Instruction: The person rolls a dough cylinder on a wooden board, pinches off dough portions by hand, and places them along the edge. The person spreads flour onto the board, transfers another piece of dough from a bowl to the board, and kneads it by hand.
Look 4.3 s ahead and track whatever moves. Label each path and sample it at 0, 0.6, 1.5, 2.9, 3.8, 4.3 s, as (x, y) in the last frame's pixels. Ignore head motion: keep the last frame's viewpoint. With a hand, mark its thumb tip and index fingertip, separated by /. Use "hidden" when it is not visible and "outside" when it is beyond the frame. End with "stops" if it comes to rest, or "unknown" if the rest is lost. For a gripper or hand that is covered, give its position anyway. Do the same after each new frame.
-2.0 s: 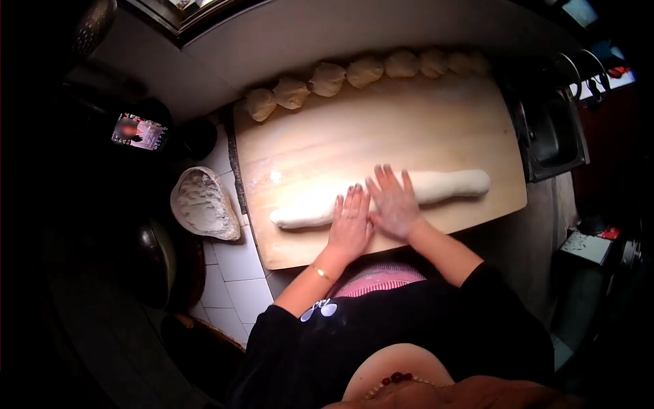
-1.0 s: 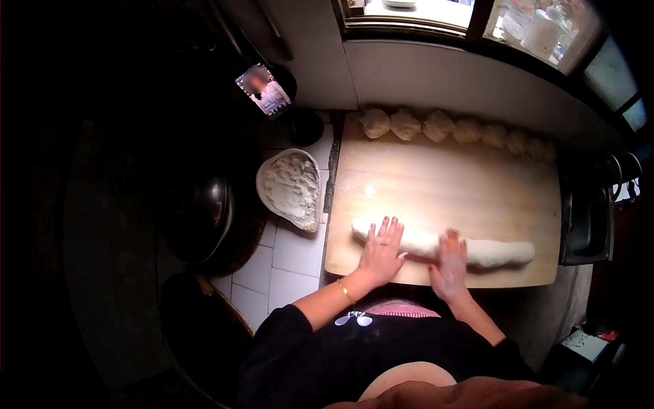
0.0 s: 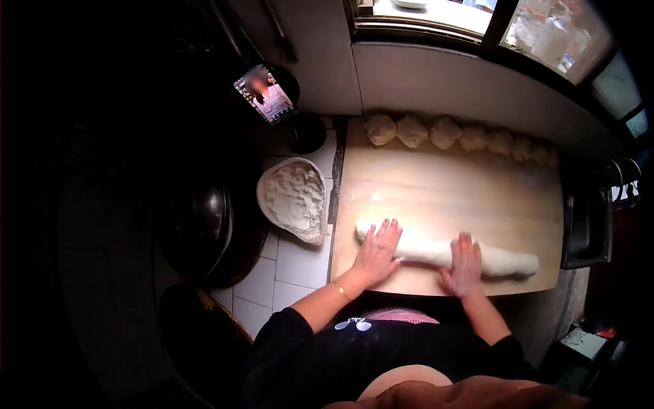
long white dough cylinder: (446, 254) (456, 245) (472, 248) (470, 222) (459, 232) (458, 231)
left hand: (402, 261)/(397, 229) (490, 278)/(493, 242) (475, 254)/(478, 227) (460, 211)/(450, 187) (448, 252)/(443, 221) (431, 223)/(421, 196)
right hand: (442, 271)/(454, 241) (455, 245)/(459, 230) (486, 263)/(496, 236) (525, 221)/(532, 208) (534, 242)/(542, 224) (488, 222)/(499, 202)

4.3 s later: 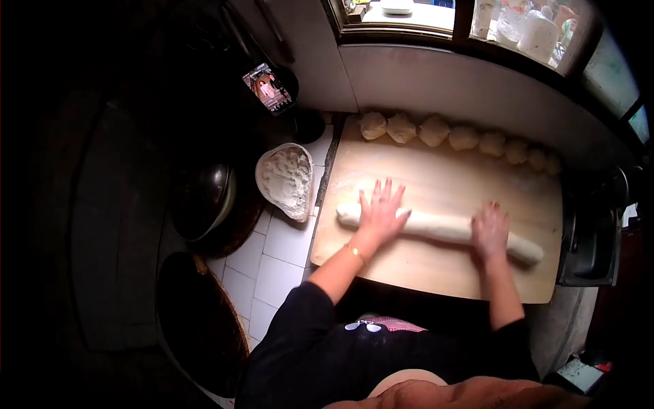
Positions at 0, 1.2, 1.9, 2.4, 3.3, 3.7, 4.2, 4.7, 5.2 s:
long white dough cylinder: (441, 227) (437, 234) (440, 222) (439, 234) (451, 209) (461, 154) stops
left hand: (408, 212)/(400, 185) (382, 230)/(382, 200) (415, 198)/(404, 170) (397, 236)/(392, 202) (400, 192)/(398, 163) (316, 177)/(304, 155) (293, 175)/(291, 164) (316, 167)/(319, 161) (446, 207)/(429, 185)
right hand: (473, 221)/(486, 201) (474, 250)/(485, 226) (432, 196)/(460, 182) (441, 242)/(457, 212) (483, 200)/(490, 173) (488, 238)/(496, 216) (484, 262)/(495, 245) stops

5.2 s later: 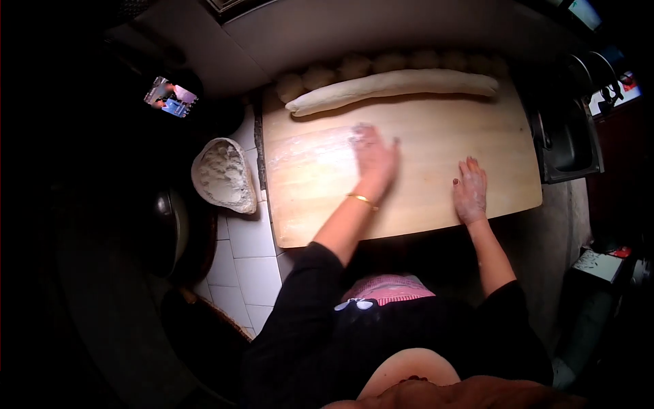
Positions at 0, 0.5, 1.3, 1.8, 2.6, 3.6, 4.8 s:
long white dough cylinder: (392, 83) (392, 83) (392, 83) (392, 83) (390, 85) (403, 157) (401, 166)
left hand: (393, 140)/(367, 124) (363, 168)/(351, 142) (455, 191)/(460, 163) (395, 158)/(380, 132) (345, 102)/(336, 80) (365, 143)/(356, 118) (347, 156)/(330, 132)
right hand: (456, 182)/(463, 162) (411, 171)/(430, 147) (471, 160)/(486, 143) (414, 163)/(413, 137) (425, 84)/(428, 68) (417, 131)/(420, 105) (381, 158)/(387, 134)

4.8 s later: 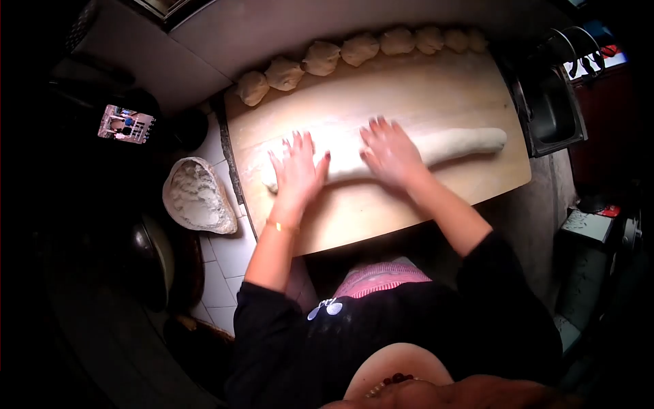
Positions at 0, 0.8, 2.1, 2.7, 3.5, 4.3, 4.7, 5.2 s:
long white dough cylinder: (382, 156) (385, 153) (406, 140) (451, 151) (450, 146) (416, 139) stops
left hand: (326, 158)/(303, 133) (313, 161)/(300, 134) (309, 159)/(287, 138) (446, 159)/(442, 131) (460, 161)/(457, 123) (478, 137)/(476, 101) (476, 140)/(469, 100) (472, 135)/(462, 95)
right hand: (363, 155)/(366, 127) (384, 148)/(397, 122) (430, 127)/(428, 100) (483, 163)/(478, 142) (496, 151)/(494, 125) (491, 122)/(474, 101) (486, 126)/(468, 106) (481, 126)/(464, 110)

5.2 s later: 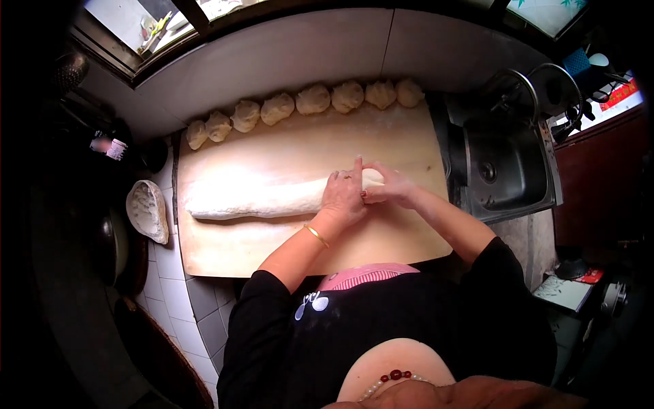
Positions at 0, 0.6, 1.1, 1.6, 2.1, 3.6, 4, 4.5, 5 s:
long white dough cylinder: (288, 198) (280, 197) (283, 197) (283, 196) (276, 198) (265, 197) (265, 196) (260, 197) (257, 198)
pale dough portion: hidden (384, 187) (396, 148) (416, 116) stops
pale dough portion: hidden hidden hidden hidden hidden (358, 183) (383, 120) stops
left hand: (365, 200)/(356, 158) (367, 199)/(363, 185) (372, 194)/(366, 179) (352, 204)/(349, 160) (340, 201)/(337, 165) (343, 197)/(334, 181) (336, 203)/(328, 157) (313, 207)/(310, 171) (307, 205)/(302, 174)
right hand: (364, 193)/(360, 173) (384, 188)/(375, 176) (403, 158)/(397, 121) (414, 123)/(412, 106) (343, 178)/(334, 167) (364, 178)/(351, 163) (377, 134)/(377, 113) (317, 179)/(312, 169) (312, 186)/(304, 181)

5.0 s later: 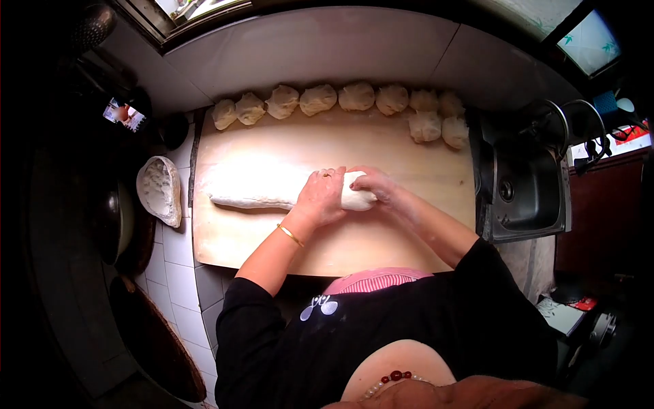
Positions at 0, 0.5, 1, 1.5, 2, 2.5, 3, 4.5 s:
long white dough cylinder: (291, 191) (277, 189) (281, 188) (277, 190) (270, 190) (260, 190) (261, 189) (244, 191)
pale dough portion: hidden (363, 200) (391, 113) (392, 126) stops
pale dough portion: hidden hidden hidden hidden hidden (328, 193) (322, 155) (337, 121)
left hand: (343, 204)/(342, 171) (346, 203)/(340, 186) (352, 204)/(346, 163) (316, 208)/(317, 176) (311, 207)/(305, 163) (311, 201)/(308, 186) (315, 198)/(309, 178) (287, 200)/(282, 190)
right hand: (354, 186)/(343, 179) (365, 194)/(352, 186) (389, 131)/(395, 103) (335, 169)/(333, 158) (315, 183)/(308, 176) (326, 187)/(317, 183) (335, 162)/(325, 133) (297, 188)/(287, 184)

